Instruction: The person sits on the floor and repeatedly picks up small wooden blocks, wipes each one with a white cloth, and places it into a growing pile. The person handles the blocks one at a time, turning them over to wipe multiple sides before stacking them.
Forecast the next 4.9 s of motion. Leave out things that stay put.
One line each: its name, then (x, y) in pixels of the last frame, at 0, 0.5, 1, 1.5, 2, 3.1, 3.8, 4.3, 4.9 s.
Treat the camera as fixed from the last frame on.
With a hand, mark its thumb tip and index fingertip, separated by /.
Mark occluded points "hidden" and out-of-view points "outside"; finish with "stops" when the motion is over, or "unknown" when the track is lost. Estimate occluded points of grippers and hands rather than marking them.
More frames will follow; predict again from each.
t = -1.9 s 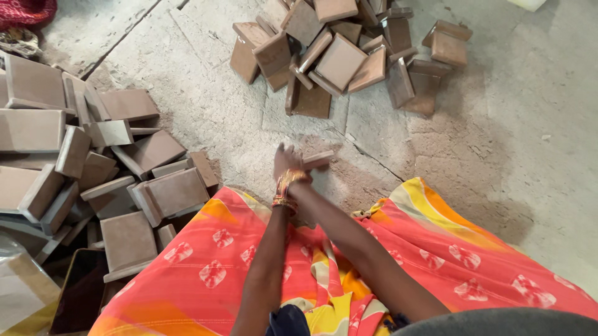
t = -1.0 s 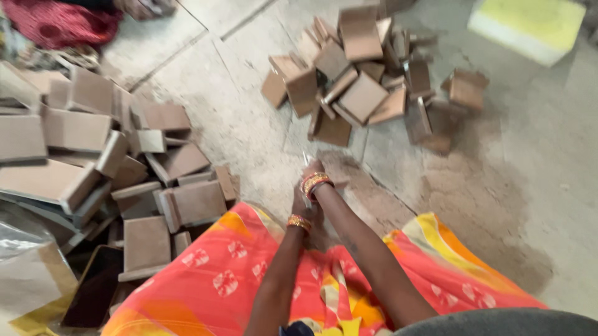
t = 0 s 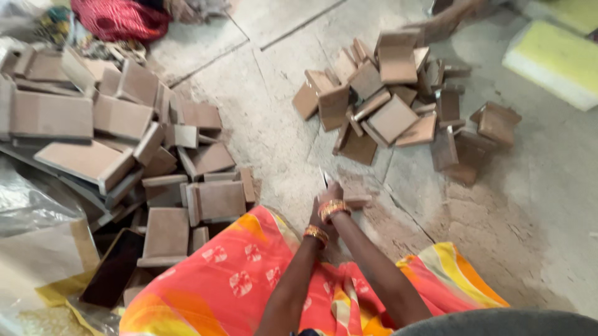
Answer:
T-shaped brown wooden block: (348, 202) (328, 198) (337, 192) (336, 192) (337, 190) (343, 189) (340, 190) (343, 187) (338, 187)
small white cloth: (326, 178) (338, 184) (312, 201) (324, 217) (320, 216) hidden (318, 202) (316, 198) (384, 195)
left hand: (338, 205)/(334, 190) (335, 203)/(322, 181) (326, 188)/(321, 179) (331, 201)/(317, 177) (329, 191)/(317, 172) (329, 201)/(318, 180) (314, 178)/(316, 172) (333, 205)/(330, 179) (325, 207)/(314, 177)
right hand: (323, 190)/(323, 176) (341, 200)/(340, 189) (322, 223)/(318, 196) (329, 233)/(330, 212) (317, 229)/(318, 209) (313, 188)/(316, 178) (323, 217)/(320, 199) (322, 211)/(322, 190) (381, 207)/(385, 193)

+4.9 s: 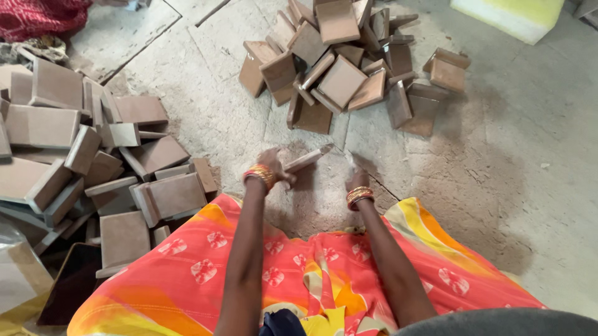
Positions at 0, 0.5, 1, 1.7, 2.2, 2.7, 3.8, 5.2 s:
T-shaped brown wooden block: (303, 161) (308, 145) (309, 170) (312, 175) (307, 172) (305, 171) (301, 173) (313, 185)
small white cloth: (350, 161) (339, 140) (327, 144) (319, 161) (333, 172) (315, 156) (302, 173) (306, 187)
left hand: (292, 183)/(278, 155) (304, 156)/(297, 149) (306, 165)/(293, 163) (312, 154)/(302, 156) (294, 153)/(292, 164) (301, 159)/(297, 165) (287, 161)/(284, 166) (308, 189)/(302, 179)
right hand: (348, 174)/(351, 158) (340, 156)/(339, 138) (338, 154)/(326, 129) (317, 169)/(317, 145) (332, 175)/(335, 168) (311, 162)/(322, 147) (304, 180)/(304, 163) (310, 194)/(311, 170)

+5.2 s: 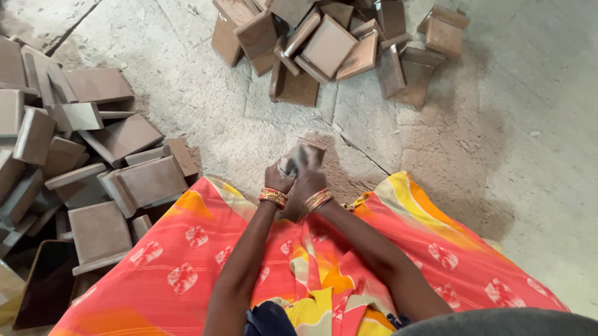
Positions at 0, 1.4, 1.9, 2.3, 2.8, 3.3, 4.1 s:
T-shaped brown wooden block: (301, 161) (303, 167) (278, 149) (274, 167) (276, 168) (269, 165) (297, 151)
small white cloth: (293, 163) (300, 165) (320, 148) (283, 154) (276, 154) (274, 158) (322, 146)
left hand: (296, 165)/(288, 154) (301, 174)/(297, 165) (270, 160)/(263, 153) (257, 172)/(254, 167) (259, 174)/(260, 170) (261, 170)/(258, 166) (293, 150)/(285, 137)
right hand: (297, 170)/(298, 146) (313, 175)/(300, 154) (329, 157)/(323, 141) (300, 161)/(282, 146) (287, 158)/(275, 148) (283, 171)/(272, 156) (333, 156)/(320, 142)

